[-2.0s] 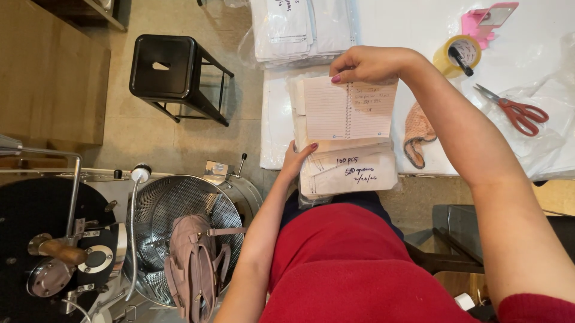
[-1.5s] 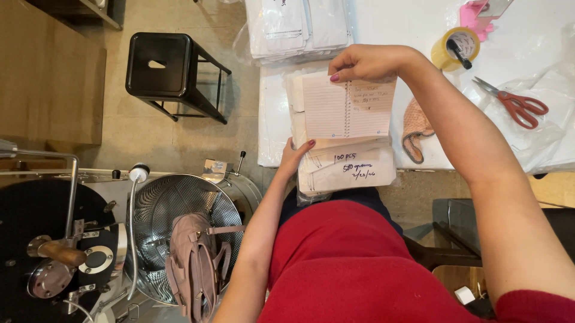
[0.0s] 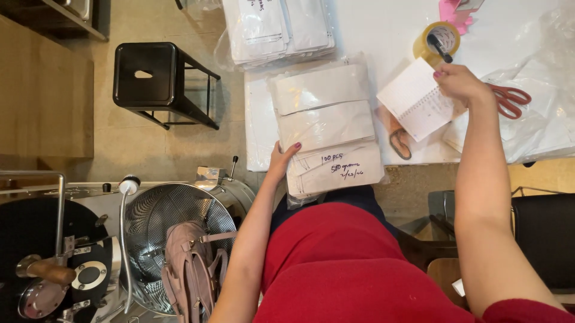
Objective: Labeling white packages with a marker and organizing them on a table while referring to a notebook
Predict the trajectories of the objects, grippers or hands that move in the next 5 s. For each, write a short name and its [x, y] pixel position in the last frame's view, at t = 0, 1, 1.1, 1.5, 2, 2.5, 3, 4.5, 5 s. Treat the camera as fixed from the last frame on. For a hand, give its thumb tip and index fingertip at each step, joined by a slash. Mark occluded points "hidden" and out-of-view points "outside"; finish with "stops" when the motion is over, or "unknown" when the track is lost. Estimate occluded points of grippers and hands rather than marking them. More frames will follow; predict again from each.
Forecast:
white package labeled 100 PCS: [326, 128] [333, 129] [337, 130] [377, 115] [373, 55] [360, 9] [360, 4] [377, 4] [369, 24]
white package labeled 100 pcs: [279, 25] [279, 25] [279, 25] [279, 25] [279, 25] [279, 25] [272, 19] [290, 42] [281, 34]
left hand: [298, 144]/[290, 137] [312, 132]/[292, 131] [317, 130]/[295, 129] [351, 115]/[331, 110] [357, 55]/[329, 48] outside/[315, 5] outside [324, 81]/[329, 92] [329, 98]/[330, 105]
right hand: [436, 75]/[436, 82] [364, 114]/[380, 122] [369, 113]/[386, 121] [410, 117]/[425, 128] [411, 68]/[411, 86] [387, 27]/[399, 34] [298, 99]/[285, 64] [359, 27]/[349, 23] [315, 48]/[309, 27]

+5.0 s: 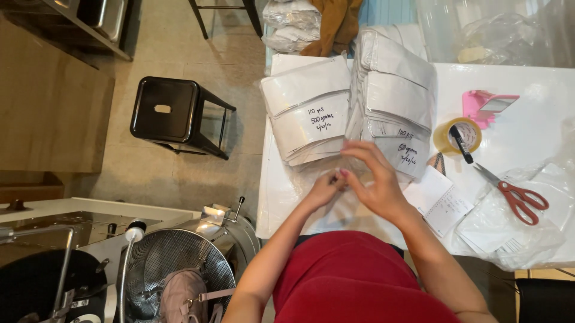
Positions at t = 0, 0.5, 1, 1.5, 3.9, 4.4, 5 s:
brown jacket: [334, 25] [334, 25] [334, 25] [334, 25] outside stops
left hand: [346, 178]/[346, 182] [339, 202]/[338, 201] [332, 201]/[330, 201] [254, 141]/[257, 141] [263, 137]/[267, 142] unknown
right hand: [344, 170]/[340, 153] outside outside [310, 124]/[294, 103] outside outside outside

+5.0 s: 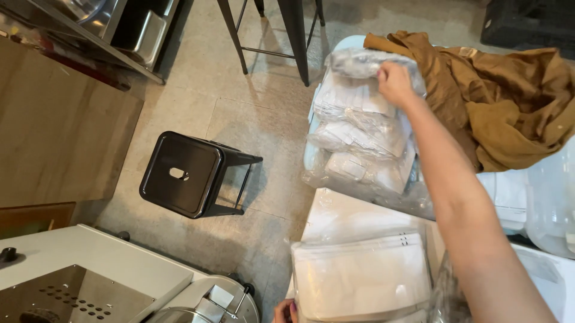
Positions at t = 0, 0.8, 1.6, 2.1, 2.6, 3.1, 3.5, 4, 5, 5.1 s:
unlabeled plastic-wrapped white package: [370, 66] [416, 297] outside stops
left hand: [292, 304]/[293, 302] [270, 310]/[273, 307] outside outside outside outside outside outside outside outside
right hand: [385, 74]/[383, 81] outside outside outside outside outside outside outside outside outside

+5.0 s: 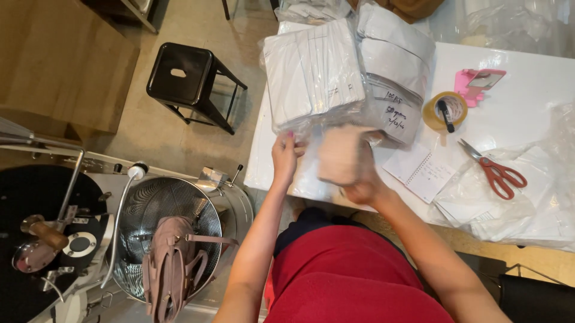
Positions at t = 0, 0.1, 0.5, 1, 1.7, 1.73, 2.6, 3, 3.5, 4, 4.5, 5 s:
unlabeled plastic-wrapped white package: [314, 74] [314, 74] [314, 74] [314, 74] [314, 74] [314, 74] [309, 79] [308, 101] [303, 110] [310, 119] [370, 55] [334, 83]
peach cloth with gray trim: [341, 154] [302, 119] [324, 64] [313, 87] [314, 119] [316, 122] [314, 71] [325, 77] [329, 47] [356, 121] [399, 71] [315, 110]
left hand: [292, 133]/[295, 134] [291, 134]/[296, 136] [294, 145]/[299, 150] [293, 143]/[298, 143] [327, 162]/[331, 146] [326, 163]/[333, 147] [297, 88]/[277, 88] [293, 114]/[284, 104] [285, 122]/[278, 110] [281, 126]/[273, 108] [336, 64]/[313, 34] [278, 112]/[306, 106]
right hand: [337, 178]/[326, 164] [289, 147]/[290, 142] [312, 74]/[320, 60] [291, 114]/[287, 93] [324, 137]/[310, 135] [328, 137]/[315, 137] [302, 100]/[299, 83] [305, 108]/[303, 94] [306, 71]/[296, 53] [342, 127]/[355, 121] [377, 79]/[408, 49] [301, 136]/[301, 114]

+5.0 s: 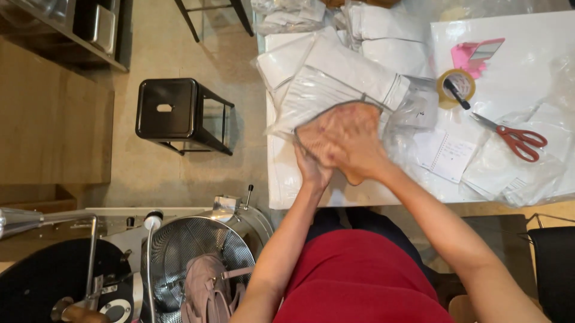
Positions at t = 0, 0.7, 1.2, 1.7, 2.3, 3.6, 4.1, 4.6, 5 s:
unlabeled plastic-wrapped white package: [340, 94] [343, 90] [339, 103] [336, 112] [345, 105] [334, 114] [330, 112] [330, 84] [336, 82]
peach cloth with gray trim: [340, 130] [353, 108] [363, 68] [332, 46] [342, 92] [387, 83] [401, 119] [397, 113] [412, 159]
left hand: [292, 136]/[316, 124] [318, 117]/[309, 124] [315, 125]/[307, 120] [311, 122]/[303, 122] [310, 126]/[303, 127] [327, 125]/[314, 130] [314, 116]/[305, 115] [309, 80]/[301, 82] [310, 77]/[287, 81]
right hand: [326, 157]/[320, 135] [348, 109]/[350, 94] [337, 96]/[336, 46] [301, 74]/[309, 79] [325, 116]/[320, 96] [384, 84]/[381, 86] [393, 116]/[400, 105] [402, 98]/[398, 102] [421, 141]/[419, 134]

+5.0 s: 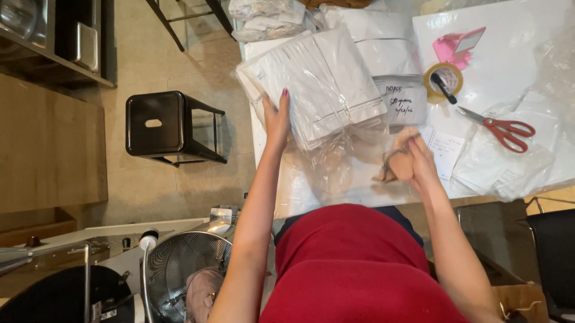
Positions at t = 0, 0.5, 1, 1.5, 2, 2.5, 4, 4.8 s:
unlabeled plastic-wrapped white package: [316, 87] [312, 94] [312, 94] [312, 94] [312, 94] [312, 94] [318, 99] [315, 99]
peach cloth with gray trim: [400, 160] [316, 173] [344, 173] [394, 119] [357, 129] [378, 171] stops
red-handled scissors: [498, 127] [498, 127] [498, 127] [498, 127] [498, 127] [498, 127] [366, 131] [368, 124]
left hand: [288, 85]/[267, 89] [318, 170]/[312, 171] [303, 167]/[301, 169] [304, 164]/[272, 150] [342, 163]/[326, 112] [340, 165]/[345, 155] [340, 146]/[336, 142] [332, 147]/[334, 139]
right hand: [408, 140]/[406, 132] [316, 159]/[320, 155] [343, 154]/[344, 159] [390, 130]/[381, 131] [340, 156]/[337, 140] [431, 147]/[437, 134] [356, 149]/[357, 144] [361, 139]/[357, 136]

